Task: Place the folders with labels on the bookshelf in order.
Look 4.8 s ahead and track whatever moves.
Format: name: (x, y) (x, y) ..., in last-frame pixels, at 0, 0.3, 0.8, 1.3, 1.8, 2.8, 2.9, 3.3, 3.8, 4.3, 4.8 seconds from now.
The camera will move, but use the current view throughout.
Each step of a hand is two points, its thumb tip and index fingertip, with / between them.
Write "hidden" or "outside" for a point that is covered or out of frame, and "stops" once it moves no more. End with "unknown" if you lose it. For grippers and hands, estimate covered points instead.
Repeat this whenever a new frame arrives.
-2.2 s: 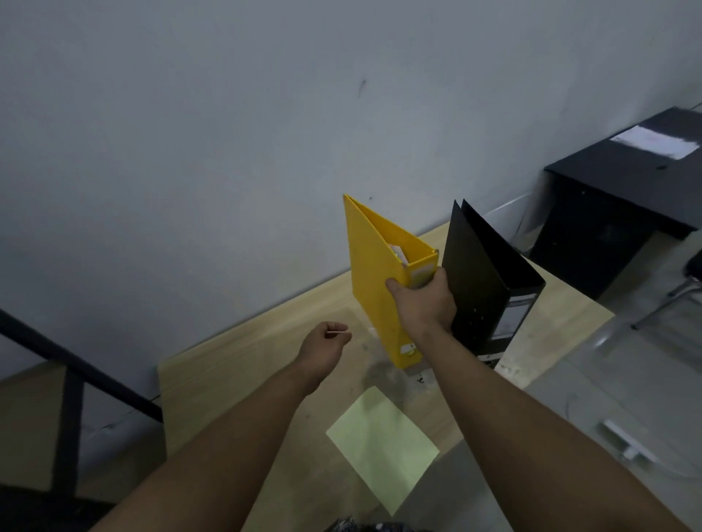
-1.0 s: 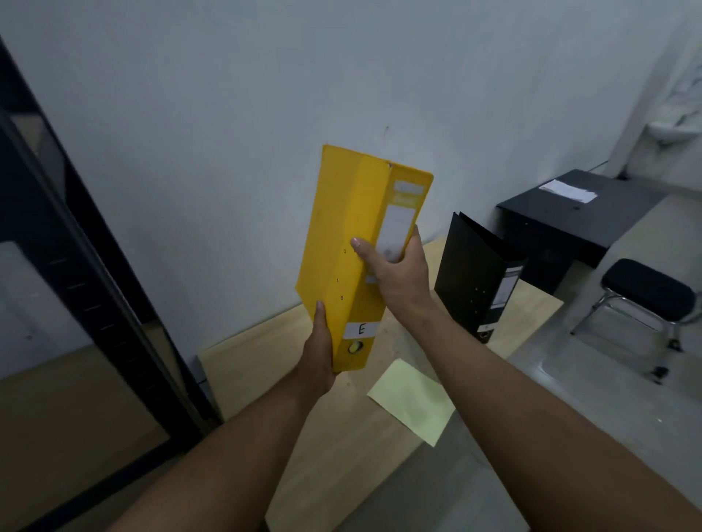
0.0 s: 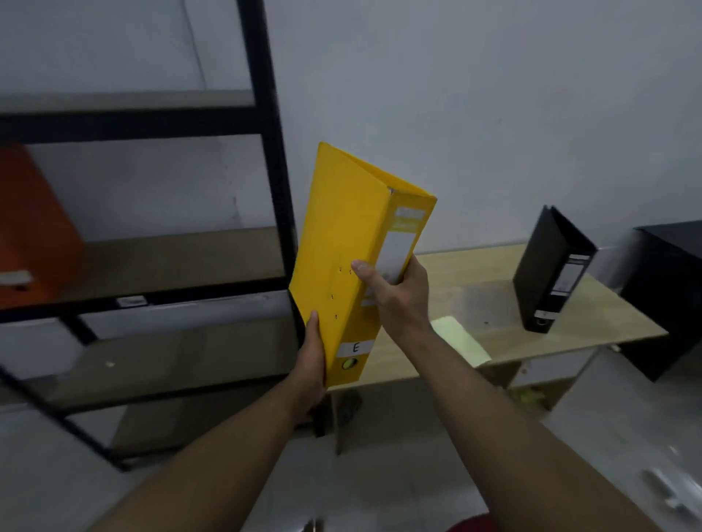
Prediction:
yellow binder labeled E: (358, 261) (288, 265) (214, 248) (203, 259) (173, 232) (110, 230) (106, 229) (91, 224) stops
left hand: (317, 312)/(342, 320) (248, 324)/(282, 329) (146, 305)/(177, 316) (121, 315)/(138, 327) (106, 268)/(125, 286) (67, 275)/(76, 285) (65, 279)/(75, 289) (64, 283)/(72, 295) (57, 293)/(66, 300) (45, 295)/(55, 300) (63, 298)/(69, 301)
right hand: (358, 262)/(373, 246) (261, 273)/(282, 248) (131, 254)/(144, 222) (117, 273)/(144, 254) (95, 215)/(126, 207) (39, 209)/(67, 197) (30, 208)/(59, 195) (6, 206)/(36, 197) (4, 214)/(31, 206) outside/(22, 208) (2, 228)/(33, 211)

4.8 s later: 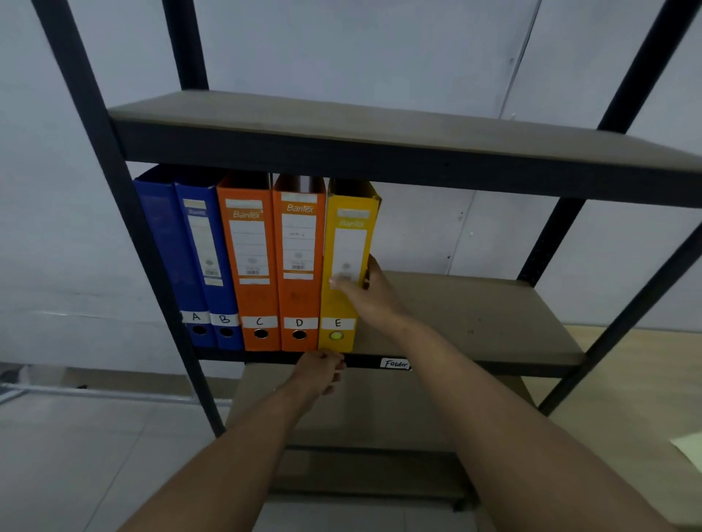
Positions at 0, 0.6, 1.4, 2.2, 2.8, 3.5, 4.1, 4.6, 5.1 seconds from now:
yellow binder labeled E: (347, 263) (347, 282) stops
left hand: (337, 354)/(343, 358) (413, 368)/(417, 375) (694, 449)/(693, 451) outside outside outside outside outside outside
right hand: (335, 275)/(350, 252) (422, 312)/(449, 293) outside outside outside outside outside outside outside

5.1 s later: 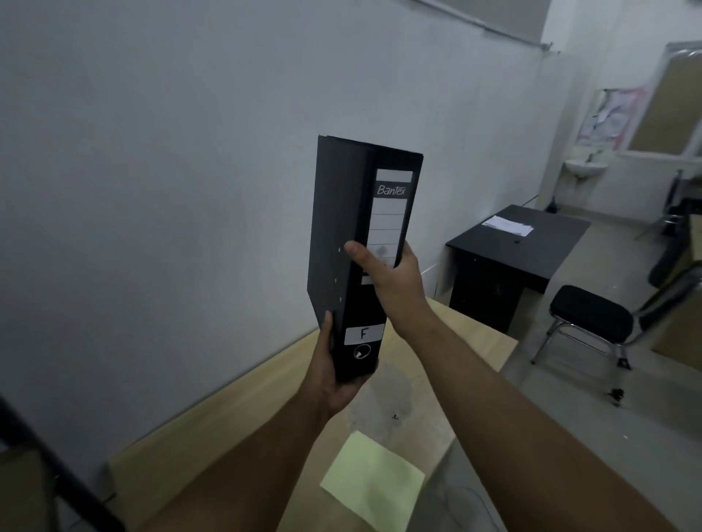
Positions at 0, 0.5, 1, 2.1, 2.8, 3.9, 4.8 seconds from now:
black binder labeled F: (362, 255) (340, 294) (327, 427) outside outside outside hidden
left hand: (332, 314)/(368, 320) (299, 384)/(345, 390) outside unknown
right hand: (347, 246)/(369, 232) (323, 306)/(345, 290) outside unknown

